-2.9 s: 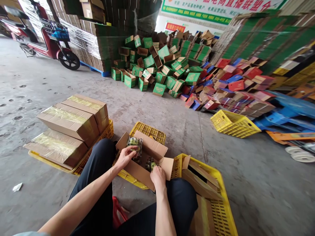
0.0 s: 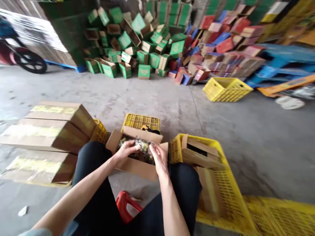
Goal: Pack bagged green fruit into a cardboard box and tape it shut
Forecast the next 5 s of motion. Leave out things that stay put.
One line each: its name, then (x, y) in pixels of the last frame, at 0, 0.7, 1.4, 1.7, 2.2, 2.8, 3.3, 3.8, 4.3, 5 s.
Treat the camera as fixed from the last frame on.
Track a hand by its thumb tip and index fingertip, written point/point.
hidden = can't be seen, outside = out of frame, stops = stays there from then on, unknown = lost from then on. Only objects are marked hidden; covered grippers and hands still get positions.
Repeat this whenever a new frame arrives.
bagged green fruit: (143, 147) (144, 144) (145, 147) (146, 147) (146, 147) (145, 145) (158, 142) (147, 152) (145, 152) hidden
bagged green fruit: hidden hidden hidden hidden hidden hidden hidden (133, 148) (135, 139) (143, 144)
left hand: (141, 147)/(142, 145) (138, 140)/(142, 136) (141, 150)/(142, 136) (142, 151)/(144, 140) (142, 148)/(143, 146) (143, 147)/(141, 146) (138, 140)/(139, 137) (131, 150)/(134, 138) (134, 144)/(134, 131) (138, 143)/(140, 140)
right hand: (151, 144)/(148, 143) (152, 144)/(150, 142) (151, 144)/(151, 142) (153, 145)/(152, 142) (154, 144)/(154, 139) (144, 149)/(146, 142) (155, 143)/(163, 138) (150, 148)/(149, 145) (147, 146)/(146, 140) (148, 143)/(150, 142)

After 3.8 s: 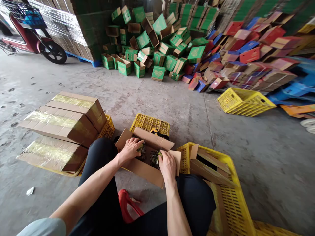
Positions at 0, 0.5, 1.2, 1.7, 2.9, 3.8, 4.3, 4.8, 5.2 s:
bagged green fruit: (141, 151) (145, 142) (154, 149) (154, 151) (154, 152) (162, 156) hidden hidden hidden
bagged green fruit: hidden hidden hidden hidden (140, 149) (145, 154) (152, 151) (150, 150) (153, 150)
left hand: (140, 153)/(144, 141) (144, 148)/(146, 135) (150, 148)/(151, 145) (149, 144)/(150, 140) (140, 150)/(145, 141) (137, 154)/(144, 144) (150, 159)/(151, 140) (151, 154)/(151, 146) (149, 146)/(150, 141)
right hand: (160, 155)/(159, 151) (158, 152)/(157, 146) (160, 150)/(161, 149) (160, 151)/(160, 150) (158, 155)/(156, 153) (151, 156)/(148, 155) (156, 151)/(157, 146) (157, 149)/(155, 146) (155, 154)/(157, 147)

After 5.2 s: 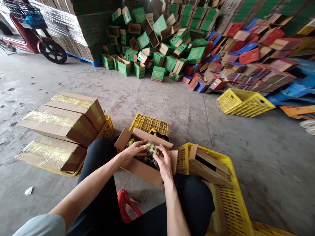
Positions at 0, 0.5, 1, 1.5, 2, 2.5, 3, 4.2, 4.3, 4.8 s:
left hand: (148, 146)/(149, 141) (147, 151)/(150, 141) (139, 155)/(143, 157) (138, 154)/(142, 154) (141, 144)/(143, 142) (149, 146)/(149, 144) (147, 142)/(148, 139) (135, 147)/(141, 143) (134, 146)/(141, 141) (147, 145)/(148, 145)

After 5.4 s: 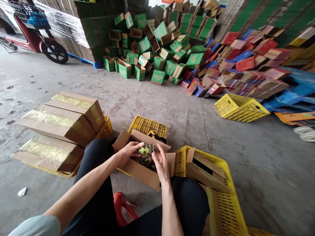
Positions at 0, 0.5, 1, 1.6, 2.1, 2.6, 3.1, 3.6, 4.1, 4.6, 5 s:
bagged green fruit: (146, 151) (147, 152) (150, 154) (154, 152) hidden hidden hidden hidden hidden hidden hidden
bagged green fruit: hidden hidden hidden (138, 147) (146, 155) (148, 153) (148, 154) (146, 152) (152, 153) (153, 154) (154, 156)
left hand: (145, 143)/(145, 148) (142, 138)/(143, 148) (134, 152)/(136, 147) (134, 150)/(139, 145) (144, 151)/(148, 146) (145, 144)/(146, 147) (146, 144)/(144, 148) (141, 141)/(142, 143) (133, 158)/(136, 146) (134, 152)/(136, 147) (138, 143)/(142, 141)
right hand: (153, 152)/(157, 144) (157, 151)/(154, 151) (161, 151)/(158, 152) (160, 152)/(160, 149) (154, 151)/(152, 151) (156, 151)/(156, 152) (157, 151)/(155, 152) (156, 152)/(154, 151) (160, 151)/(158, 153) (162, 152)/(159, 154) (162, 151)/(165, 147)

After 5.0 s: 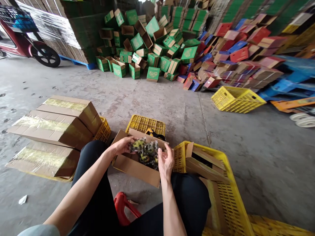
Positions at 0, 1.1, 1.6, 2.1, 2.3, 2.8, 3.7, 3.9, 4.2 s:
bagged green fruit: (138, 146) (143, 150) (146, 152) (145, 151) (145, 152) (144, 150) stops
left hand: (135, 142)/(139, 139) (143, 141)/(143, 149) (143, 154)/(148, 147) (142, 144)/(142, 147) (143, 145)/(142, 149) (142, 147)/(142, 141) (131, 148)/(132, 148) stops
right hand: (160, 148)/(163, 143) (149, 151)/(148, 146) (153, 149)/(151, 150) (153, 148)/(151, 150) (153, 149)/(151, 152) (154, 148)/(152, 148) (151, 152)/(152, 144) (150, 152)/(151, 144) (148, 152)/(145, 147)

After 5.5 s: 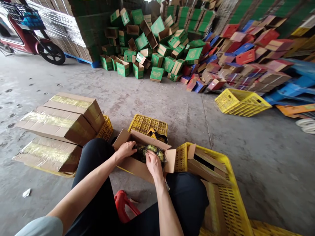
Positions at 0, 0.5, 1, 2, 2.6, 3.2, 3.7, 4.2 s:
bagged green fruit: (154, 152) (144, 152) (146, 149) (155, 148) (155, 147) (156, 148) (157, 146) (151, 148)
left hand: (135, 150)/(136, 147) (135, 149)/(135, 146) (134, 147)/(136, 144) (139, 152)/(140, 152) (142, 156)/(145, 157) (146, 164)/(148, 157) (150, 160)/(149, 156) (143, 150)/(143, 147)
right hand: (147, 153)/(143, 153) (143, 154)/(142, 147) (145, 151)/(146, 148) (157, 150)/(157, 144) (157, 150)/(157, 144) (158, 150)/(158, 145) (160, 148)/(159, 142) (159, 151)/(160, 152)

